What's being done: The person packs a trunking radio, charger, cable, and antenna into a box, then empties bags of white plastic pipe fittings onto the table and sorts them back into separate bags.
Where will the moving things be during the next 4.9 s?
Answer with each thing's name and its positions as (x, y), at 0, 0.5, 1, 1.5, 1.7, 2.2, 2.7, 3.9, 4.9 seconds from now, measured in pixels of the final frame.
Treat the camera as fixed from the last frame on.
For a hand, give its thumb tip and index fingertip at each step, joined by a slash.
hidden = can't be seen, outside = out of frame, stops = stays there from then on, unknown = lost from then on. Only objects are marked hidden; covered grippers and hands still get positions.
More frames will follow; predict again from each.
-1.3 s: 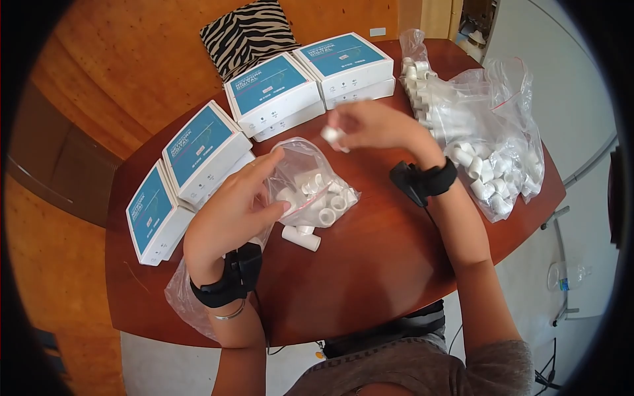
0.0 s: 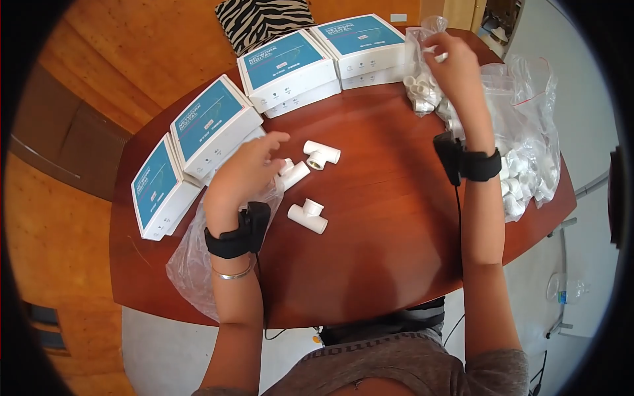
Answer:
clear zip bag with red seal: (196, 262) (237, 224) (226, 198) (194, 234) (199, 240) (196, 235) (189, 231) (182, 225) (203, 221)
white plastic tee fitting: (320, 154) (326, 162) (344, 158) (203, 181) (203, 183) (184, 201) hidden hidden hidden
left hand: (283, 167)/(284, 143) (223, 195)/(220, 167) (192, 176)/(187, 135) (177, 187)/(176, 152) (182, 203)/(183, 170) (167, 202)/(176, 172) (151, 212)/(160, 187) (164, 196)/(170, 172) (169, 191)/(173, 169)
right hand: (427, 55)/(426, 45) (338, 179)/(318, 161) (348, 165)/(337, 147) (222, 176)/(215, 157) (209, 178)/(202, 165) (195, 190)/(192, 179) (252, 214)/(232, 195) (290, 173)/(281, 159) (274, 203)/(273, 198)

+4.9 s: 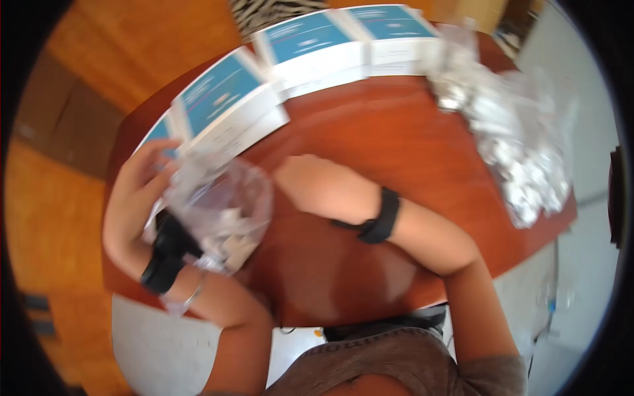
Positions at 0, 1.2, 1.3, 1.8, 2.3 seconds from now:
clear zip bag with red seal: (223, 213) (236, 214) (228, 251) (468, 96) (471, 103)
left hand: (174, 173)/(180, 147) (73, 156)/(71, 118) (71, 154)/(69, 112) (67, 129)/(78, 72) (64, 130)/(78, 80)
right hand: (296, 192)/(294, 186) (218, 249)/(254, 192) (204, 288)/(220, 232) (513, 24)/(521, 24) (475, 85)/(501, 70)

